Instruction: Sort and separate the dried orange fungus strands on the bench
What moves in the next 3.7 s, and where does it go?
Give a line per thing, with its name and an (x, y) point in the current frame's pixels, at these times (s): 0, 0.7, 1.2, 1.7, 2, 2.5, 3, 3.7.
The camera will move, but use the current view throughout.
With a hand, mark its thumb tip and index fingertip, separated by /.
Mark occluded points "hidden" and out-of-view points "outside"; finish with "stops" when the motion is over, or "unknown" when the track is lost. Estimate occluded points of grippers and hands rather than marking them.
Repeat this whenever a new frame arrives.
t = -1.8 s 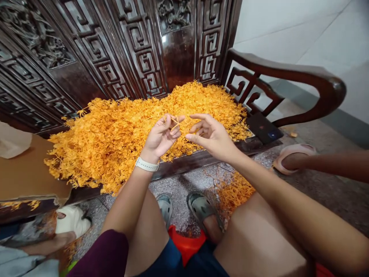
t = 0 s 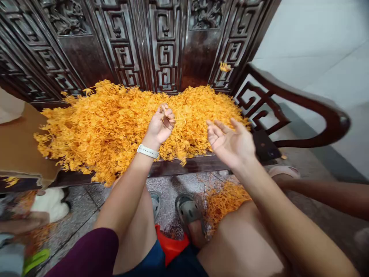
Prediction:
branched orange sprig: (165, 115) (181, 127) (164, 116) (190, 126) (193, 128) (184, 131) (185, 128) (187, 124)
left hand: (169, 107)/(165, 108) (186, 124)/(179, 116) (166, 106)/(165, 107) (192, 116)/(191, 123) (203, 132)/(195, 124) (204, 130)/(197, 138) unknown
right hand: (226, 117)/(217, 126) (188, 150)/(193, 155) (218, 122)/(215, 122) (196, 134)/(202, 132) (208, 129)/(212, 130) (206, 135)/(210, 135) (185, 199)/(183, 209) (200, 127)/(202, 123)

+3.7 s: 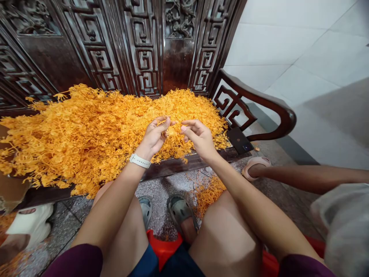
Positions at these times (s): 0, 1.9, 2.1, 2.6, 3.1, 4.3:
branched orange sprig: (169, 125) (163, 126) (142, 114) (157, 122) (138, 111) (163, 129)
left hand: (172, 119)/(166, 119) (180, 124)/(175, 127) (158, 108)/(155, 114) (171, 120)/(167, 125) (142, 100)/(145, 108) (174, 130)/(174, 125)
right hand: (180, 128)/(182, 124) (182, 127)/(185, 133) (172, 184)/(172, 186) (187, 119)/(184, 122) (168, 166)/(159, 172) (185, 122)/(185, 123)

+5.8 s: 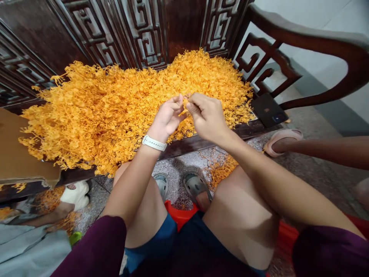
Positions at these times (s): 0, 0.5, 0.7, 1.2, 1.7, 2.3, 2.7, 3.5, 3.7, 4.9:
branched orange sprig: (184, 102) (148, 85) (149, 82) (186, 95) (187, 98) (177, 97) (156, 94) (159, 88) (164, 95) (177, 109)
small orange tuft: hidden (151, 163) (203, 57) hidden hidden hidden hidden hidden hidden hidden
left hand: (185, 102)/(184, 99) (143, 72)/(147, 82) (157, 81)/(157, 89) (183, 99)/(182, 106) (190, 99)/(185, 100) (186, 96)/(182, 99) (162, 80)/(157, 88) (168, 85)/(166, 90) (173, 89)/(172, 93) (179, 103)/(181, 105)
right hand: (187, 102)/(191, 112) (157, 156)/(151, 162) (202, 74)/(186, 91) (197, 89)/(204, 90) (191, 84)/(195, 89) (174, 100)/(185, 108) (159, 120)/(166, 125) (198, 90)/(199, 95) (199, 89)/(196, 97) (174, 129)/(177, 133)

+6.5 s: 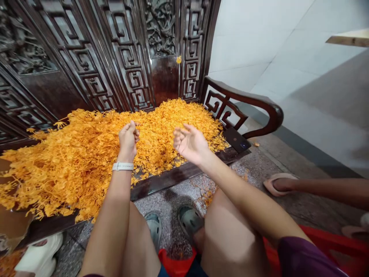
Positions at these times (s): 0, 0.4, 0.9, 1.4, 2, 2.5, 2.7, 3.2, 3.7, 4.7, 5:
branched orange sprig: (135, 129) (140, 129) (171, 137) (178, 134) (177, 140) (177, 137) (181, 146) (187, 146) (199, 135) (187, 127) (189, 129)
left hand: (135, 116)/(137, 124) (130, 116)/(147, 118) (145, 119)/(151, 115) (170, 127)/(177, 136) (177, 134)/(173, 138) (175, 135)/(171, 141) (176, 136)/(172, 142) (135, 172)/(143, 165) (172, 133)/(173, 139) (167, 128)/(167, 133) (124, 123)/(126, 128)
right hand: (180, 126)/(179, 131) (167, 139)/(172, 134) (174, 124)/(169, 131) (177, 127)/(181, 127) (177, 125)/(177, 130) (176, 128)/(179, 126) (175, 129)/(178, 127) (178, 133)/(179, 131) (199, 127)/(204, 123) (179, 129)/(186, 122) (180, 133)/(186, 126)

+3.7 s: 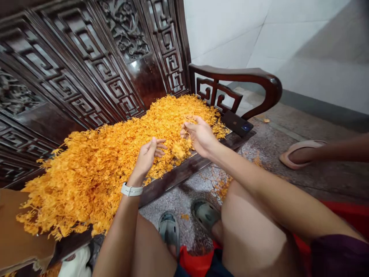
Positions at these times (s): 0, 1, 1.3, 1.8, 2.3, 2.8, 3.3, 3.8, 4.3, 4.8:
branched orange sprig: (186, 132) (168, 128) (171, 129) (191, 124) (197, 127) (178, 138) (185, 127) (189, 127) (182, 132) (177, 132)
left hand: (157, 137)/(163, 142) (153, 133)/(154, 138) (113, 137)/(115, 142) (144, 151)/(157, 152) (180, 145)/(183, 150) (159, 142)/(156, 138) (133, 149)/(137, 147) (133, 137)/(129, 131) (151, 139)/(155, 142) (167, 151)/(169, 148)
right hand: (183, 125)/(188, 118) (161, 131)/(167, 123) (163, 135)/(168, 126) (183, 129)/(189, 120) (194, 121)/(198, 121) (171, 130)/(181, 133) (177, 122)/(187, 124) (183, 118)/(192, 122) (174, 121)/(183, 129) (169, 123)/(178, 130)

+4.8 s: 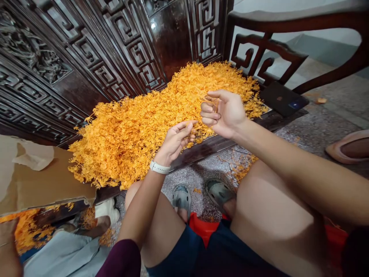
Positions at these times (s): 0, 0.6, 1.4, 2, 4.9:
branched orange sprig: (212, 102) (218, 102) (223, 102) (217, 101) hidden
left hand: (195, 125)/(197, 122) (192, 124)/(197, 133) (182, 182)/(185, 181) (207, 129)/(208, 138) (203, 197)/(199, 194)
right hand: (203, 91)/(213, 99) (209, 89)/(222, 97) (212, 93)/(228, 97) (211, 90)/(221, 97) unknown

